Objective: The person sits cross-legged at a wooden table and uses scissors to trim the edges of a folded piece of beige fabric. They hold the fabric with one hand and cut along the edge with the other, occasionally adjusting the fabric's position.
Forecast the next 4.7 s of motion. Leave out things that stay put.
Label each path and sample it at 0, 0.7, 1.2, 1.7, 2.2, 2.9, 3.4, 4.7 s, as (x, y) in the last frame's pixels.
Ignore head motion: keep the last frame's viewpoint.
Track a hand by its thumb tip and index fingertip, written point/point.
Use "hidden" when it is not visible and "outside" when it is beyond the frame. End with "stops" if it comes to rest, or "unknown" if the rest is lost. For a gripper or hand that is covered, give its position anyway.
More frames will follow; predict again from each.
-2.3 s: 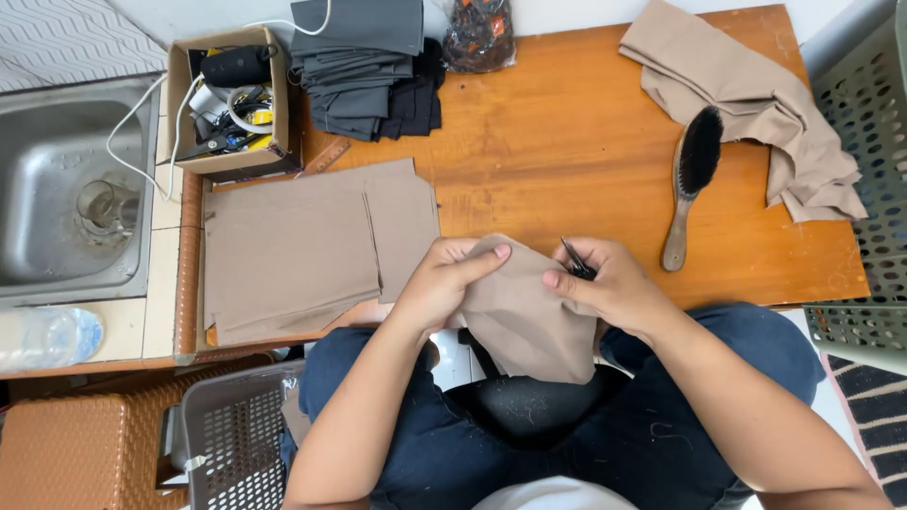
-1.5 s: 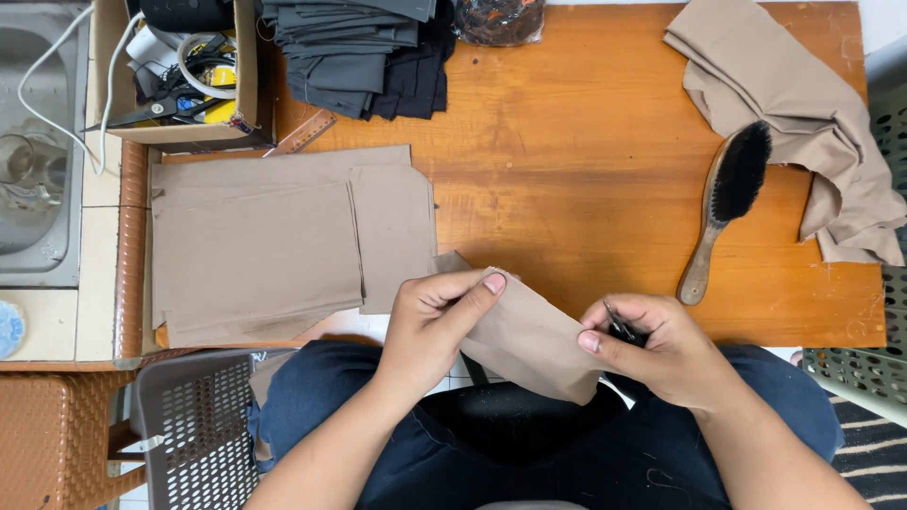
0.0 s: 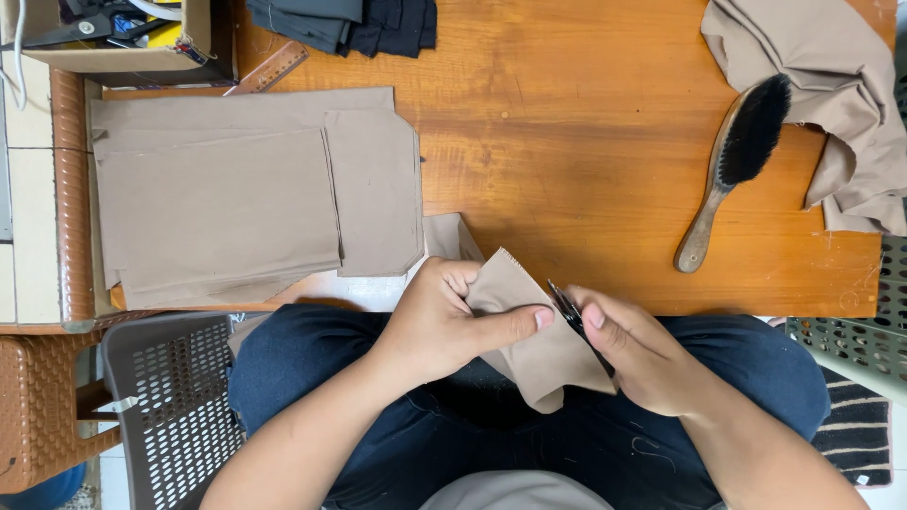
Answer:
black thread snips: (572, 315) (576, 334) (568, 325) (561, 317) (560, 314) (565, 321) (569, 326) hidden
left hand: (540, 322)/(532, 317) (547, 334)/(534, 324) (546, 335)/(530, 319) (546, 333)/(530, 320) (545, 335)/(529, 323) (542, 334)/(530, 322) (550, 341)/(537, 324) (556, 346)/(540, 329)
right hand: (594, 312)/(541, 319) (564, 321)/(528, 304) (570, 317)/(528, 317) (575, 316)/(531, 334) (578, 317)/(535, 345) (572, 307)/(545, 360) (570, 311)/(545, 357) (570, 299)/(557, 358)

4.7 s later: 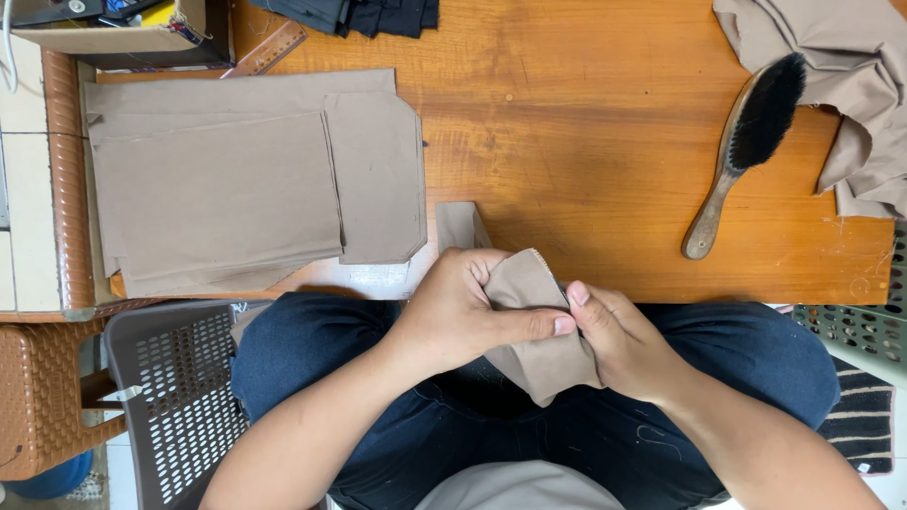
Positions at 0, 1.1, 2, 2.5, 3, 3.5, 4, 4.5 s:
left hand: (564, 331)/(547, 314) (542, 297)/(525, 320) (548, 304)/(525, 324) (550, 302)/(530, 322) (555, 305)/(537, 324) (571, 314)/(545, 333) (563, 312)/(540, 330) (565, 314)/(538, 335)
right hand: (577, 284)/(563, 345) (571, 286)/(548, 326) (576, 280)/(562, 344) (575, 278)/(560, 344) (580, 280)/(558, 327) (575, 273)/(574, 329) stops

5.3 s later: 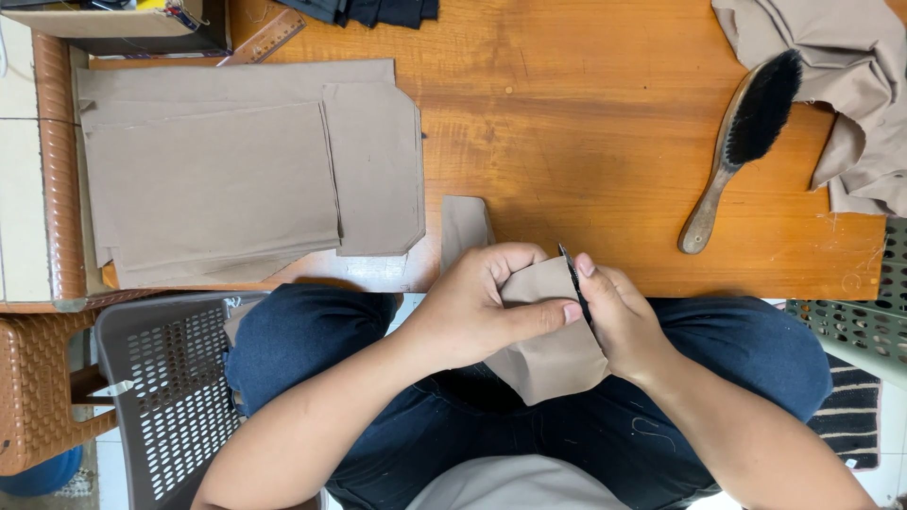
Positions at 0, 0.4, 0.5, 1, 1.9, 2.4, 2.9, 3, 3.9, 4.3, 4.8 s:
beige fabric piece: (550, 337) (551, 336) (551, 337) (550, 333) (549, 334) (548, 332) (545, 332) (545, 332) (546, 333) (505, 297) (513, 311)
black thread snips: (575, 285) (577, 285) (576, 285) (566, 264) (576, 285) (568, 274) (567, 272) (567, 272) (562, 266) (619, 277) (652, 272)
left hand: (571, 312)/(550, 308) (572, 310)/(551, 306) (571, 307)/(552, 304) (564, 299)/(548, 297) (561, 298)/(552, 293) (560, 295)/(551, 290) (558, 292)/(550, 288) (555, 292)/(550, 289) (557, 294)/(555, 286) (487, 201)/(492, 206) (412, 182)/(412, 189)
right hand: (579, 256)/(569, 310) (580, 262)/(564, 300) (578, 259)/(563, 301) (574, 253)/(570, 312) (576, 257)/(561, 295) (574, 260)/(559, 309) (571, 253)/(566, 318) (574, 255)/(566, 319) (572, 249)/(569, 320) (552, 295)/(603, 286) (590, 308)/(638, 298)

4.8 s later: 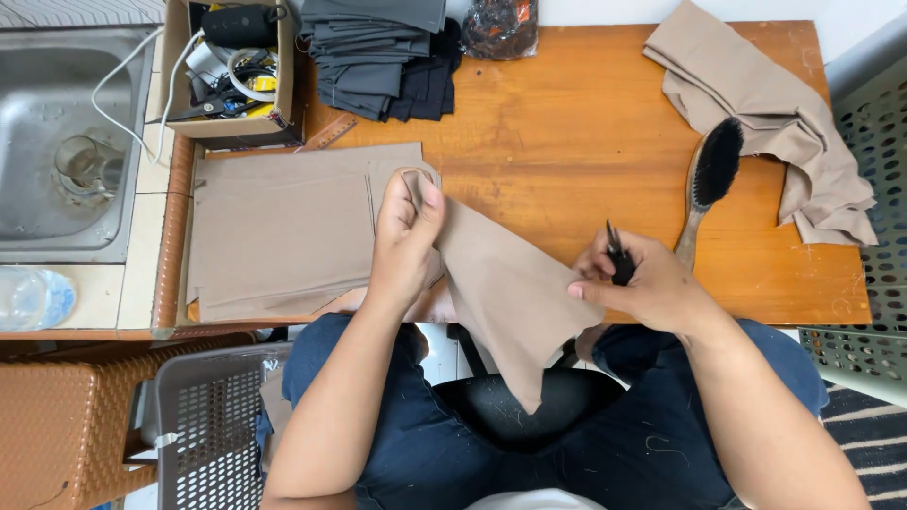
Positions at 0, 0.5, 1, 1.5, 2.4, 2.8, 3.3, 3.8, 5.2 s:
beige fabric piece: (507, 290) (527, 297) (546, 307) (549, 307) (535, 315) (530, 310) (552, 328) (535, 331) (560, 312)
black thread snips: (619, 259) (644, 247) (642, 250) (630, 255) (671, 225) (759, 209) (847, 209) (617, 265) (634, 266)
left hand: (427, 185)/(426, 194) (479, 238)/(488, 234) (530, 274)/(525, 244) (546, 251)/(533, 242) (556, 284)/(535, 248) (536, 272)/(520, 261) (545, 306)/(515, 278) (555, 300)/(540, 274) (550, 306)/(526, 257)
right hand: (573, 294)/(609, 281) (589, 275)/(630, 267) (586, 278)/(630, 270) (570, 288)/(613, 277) (605, 225)/(650, 244) (702, 184)/(733, 216) (787, 173)/(819, 219) (556, 287)/(608, 290) (567, 299)/(624, 290)

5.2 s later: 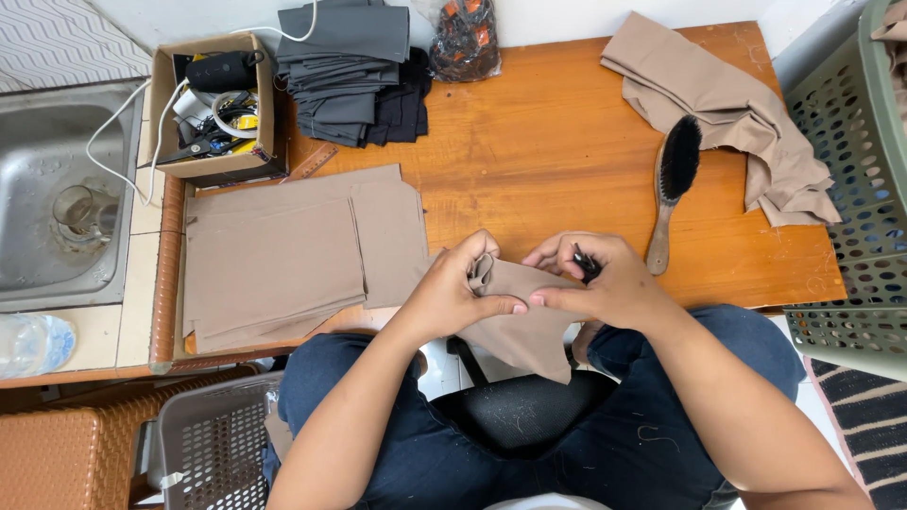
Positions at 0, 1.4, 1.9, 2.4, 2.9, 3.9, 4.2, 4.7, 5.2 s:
beige fabric piece: (527, 315) (512, 288) (518, 305) (490, 309) (492, 317) (496, 316) (501, 308) stops
black thread snips: (585, 264) (594, 256) (582, 259) (595, 248) (578, 261) (560, 287) (525, 286) stops
left hand: (520, 311)/(492, 269) (519, 282)/(487, 248) (494, 254)/(499, 262) (502, 296)/(491, 271) (508, 291)/(496, 280) (511, 297)/(500, 256) (507, 279)/(486, 249) (501, 274)/(468, 256) (496, 275)/(466, 256)
right hand: (531, 301)/(580, 287) (537, 284)/(587, 277) (532, 286)/(575, 280) (541, 263)/(583, 269) (527, 286)/(567, 286) (570, 238)/(546, 289) (518, 267)/(495, 278) (530, 272)/(506, 300) (533, 277)/(508, 301)

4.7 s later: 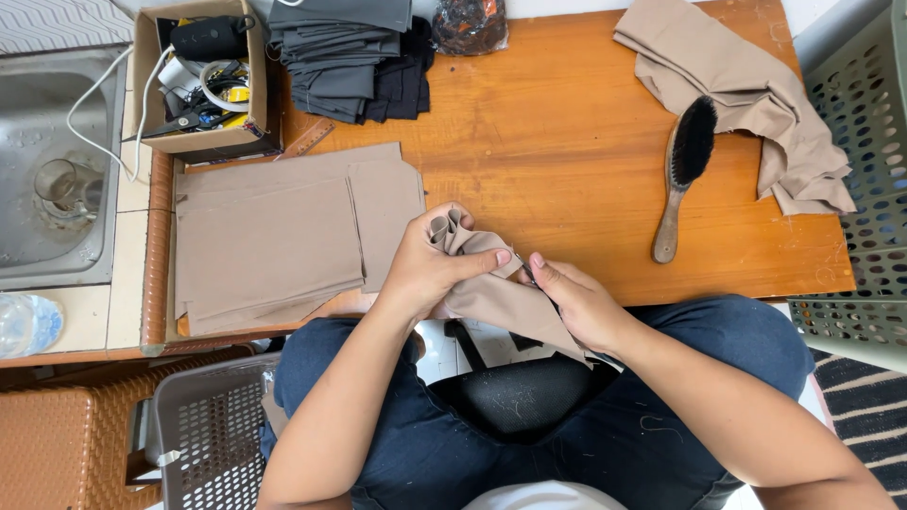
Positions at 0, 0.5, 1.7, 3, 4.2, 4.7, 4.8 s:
beige fabric piece: (502, 295) (501, 294) (500, 294) (499, 295) (545, 244) (561, 185) (550, 195)
black thread snips: (526, 271) (524, 271) (523, 269) (522, 270) (646, 187) (747, 122) (744, 121)
left hand: (507, 260)/(472, 240) (501, 260)/(470, 240) (502, 261)/(473, 241) (501, 260)/(475, 237) (490, 235)/(478, 212) (453, 185)/(436, 174) (429, 178)/(417, 173)
right hand: (536, 257)/(510, 287) (538, 262)/(511, 287) (534, 257)/(519, 292) (529, 247)/(527, 288) (609, 187)/(615, 179) (721, 113)/(725, 106) (713, 109)/(723, 101)

